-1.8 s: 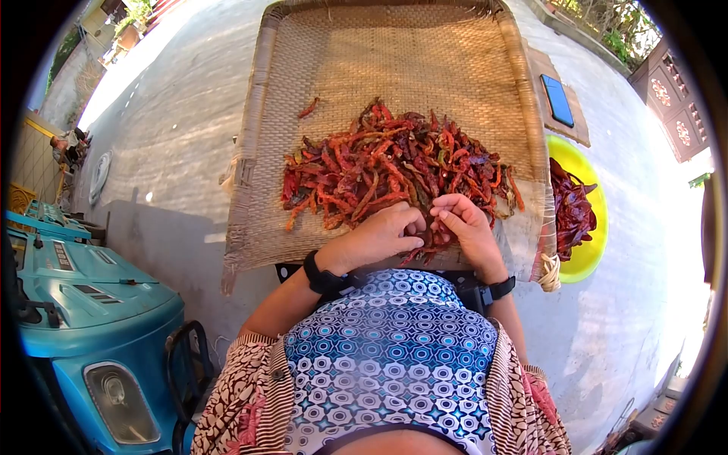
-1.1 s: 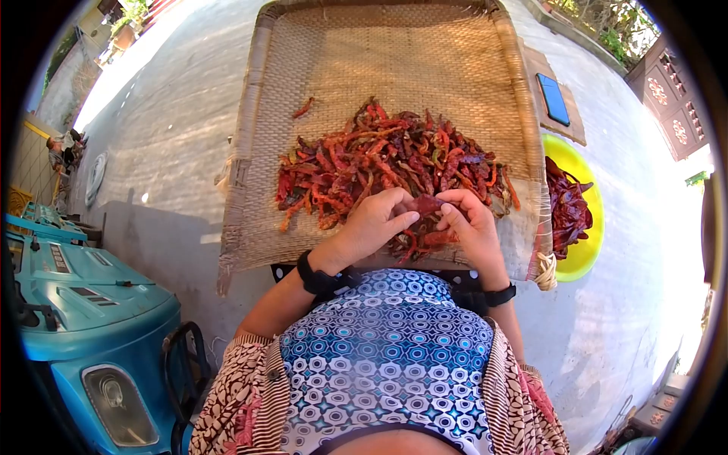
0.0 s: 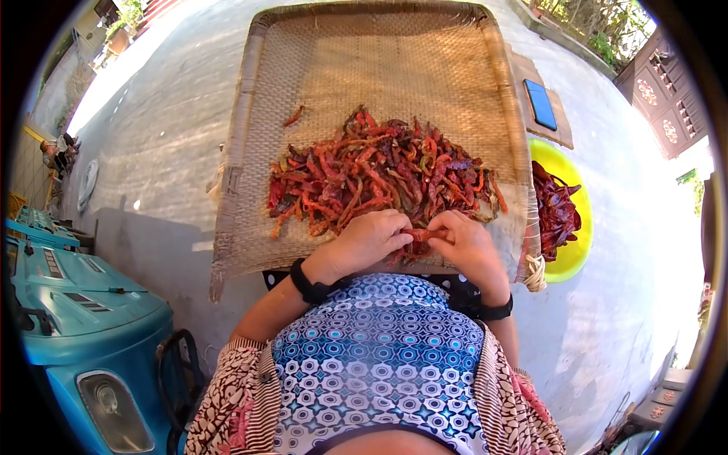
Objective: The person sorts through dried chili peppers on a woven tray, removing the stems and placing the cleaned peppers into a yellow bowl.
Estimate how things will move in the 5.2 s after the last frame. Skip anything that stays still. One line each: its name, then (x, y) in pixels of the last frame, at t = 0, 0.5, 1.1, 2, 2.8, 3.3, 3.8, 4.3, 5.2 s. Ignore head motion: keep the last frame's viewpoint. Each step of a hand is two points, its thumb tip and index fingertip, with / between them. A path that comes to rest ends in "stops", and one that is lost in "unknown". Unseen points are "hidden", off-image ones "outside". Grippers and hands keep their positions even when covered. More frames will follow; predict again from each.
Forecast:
plump orange-red dried chili: (423, 234) (478, 186) hidden hidden hidden hidden hidden hidden hidden
curved bright red dried chili: hidden hidden hidden hidden hidden hidden hidden (394, 198) (422, 208)
left hand: (410, 239)/(409, 229) (394, 207)/(400, 200) (396, 269)/(402, 260) (407, 214)/(408, 200) (389, 232)/(391, 222) (397, 228)/(394, 221) (382, 213)/(380, 199) (380, 204)/(371, 198) (411, 233)/(413, 227)
right hand: (435, 240)/(436, 231) (482, 208)/(483, 199) (476, 177)/(477, 159) (428, 205)/(426, 196) (538, 184)/(528, 175) (421, 226)/(420, 216) (428, 217)/(428, 210) (537, 194)/(527, 183) (446, 206)/(437, 206)

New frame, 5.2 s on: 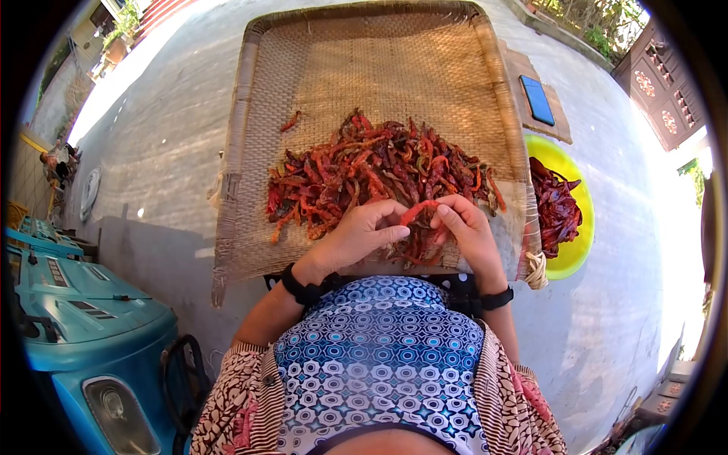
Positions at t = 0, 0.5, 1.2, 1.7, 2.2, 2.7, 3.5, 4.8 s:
curved orange dried chili: (419, 260) (419, 259) (424, 229) (448, 195) hidden hidden hidden hidden
left hand: (408, 234)/(410, 228) (401, 265)/(412, 251) (404, 233)/(405, 227) (391, 217)/(392, 204) (374, 205)/(374, 191) (397, 244)/(389, 220) (395, 231)/(389, 224) (383, 196)/(385, 191)
right hand: (442, 206)/(433, 206) (540, 192)/(527, 179) (445, 226)/(437, 227) (461, 214)/(456, 213) (519, 190)/(513, 179) (473, 231)/(477, 218) (438, 240)/(430, 228) (508, 187)/(504, 178)

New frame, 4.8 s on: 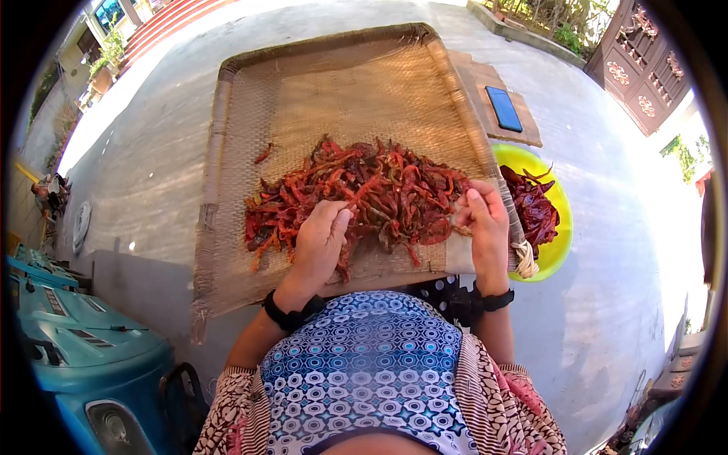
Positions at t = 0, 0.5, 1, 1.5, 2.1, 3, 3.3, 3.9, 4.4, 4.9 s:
thin orange-red dried chili: (363, 191) (378, 227) hidden hidden hidden hidden hidden hidden hidden hidden
left hand: (349, 214)/(351, 209) (363, 238)/(367, 227) (310, 213)/(303, 200) (309, 214)/(303, 208) (347, 237)/(346, 228) (355, 231)/(355, 225) (360, 228)/(359, 219) (363, 227)/(368, 215) (349, 204)/(354, 202) (351, 211)/(353, 207)
right hand: (473, 192)/(469, 184) (399, 221)/(392, 214) (529, 192)/(517, 176) (425, 205)/(416, 200) (420, 206)/(416, 205) (418, 187)/(424, 177) (387, 228)/(394, 218) (459, 203)/(455, 195) (399, 225)/(398, 220) (512, 183)/(511, 174)

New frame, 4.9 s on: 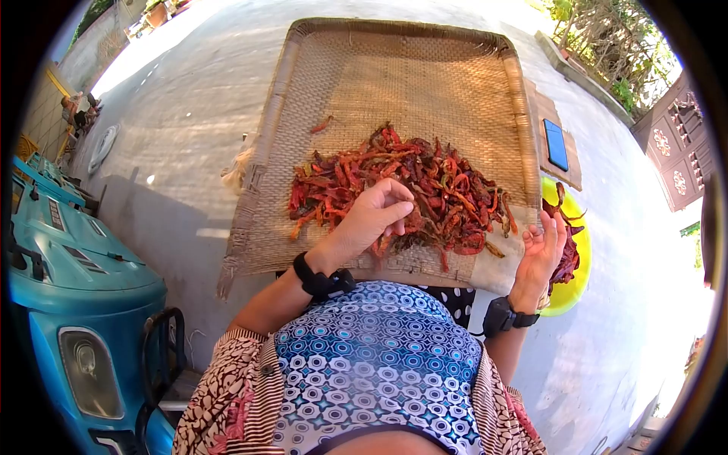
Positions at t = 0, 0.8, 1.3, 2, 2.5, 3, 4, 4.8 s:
left hand: (409, 204)/(411, 201) (338, 144)/(327, 120) (402, 147)/(389, 136) (432, 205)/(432, 197) (430, 219)/(429, 215) (253, 388)/(312, 392) outside outside
right hand: (555, 222)/(554, 213) (564, 221)/(549, 208) (493, 217)/(488, 207) (458, 223)/(458, 214) (446, 218)/(442, 219) (559, 229)/(548, 215) (466, 219)/(458, 211) (434, 197)/(439, 187)

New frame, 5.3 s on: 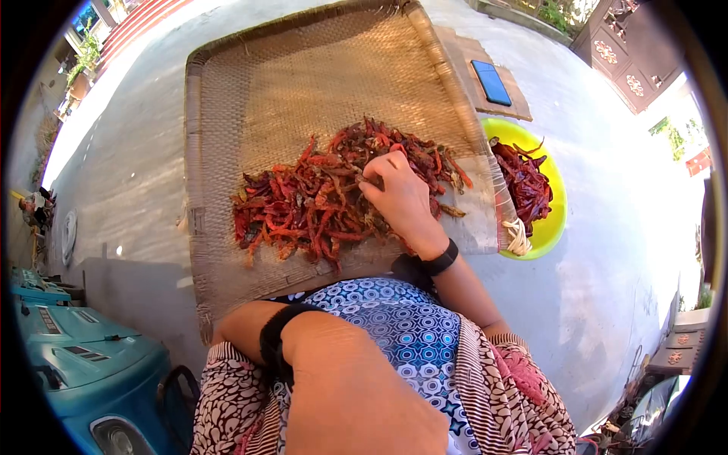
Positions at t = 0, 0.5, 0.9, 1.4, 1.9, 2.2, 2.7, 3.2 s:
small orange-brown dried chili: (373, 182) (387, 172) (373, 198) hidden hidden hidden hidden hidden
long orange-brown dried chili: hidden hidden hidden hidden (346, 182) (420, 138) hidden hidden
long thin orange dried chili: hidden hidden hidden hidden hidden hidden (360, 178) (449, 143)
left hand: outside (397, 168)/(393, 157) (364, 191)/(361, 188) (333, 202)/(338, 185) (332, 174)/(334, 171) (327, 189)/(320, 176) (332, 190)/(326, 190) (316, 172)/(318, 158)
right hand: (366, 184)/(374, 177) (391, 182)/(398, 171) (383, 195)/(383, 190) (479, 164)/(468, 157) (362, 203)/(361, 200) (427, 165)/(411, 167) (391, 192)/(390, 172) (454, 158)/(437, 155)

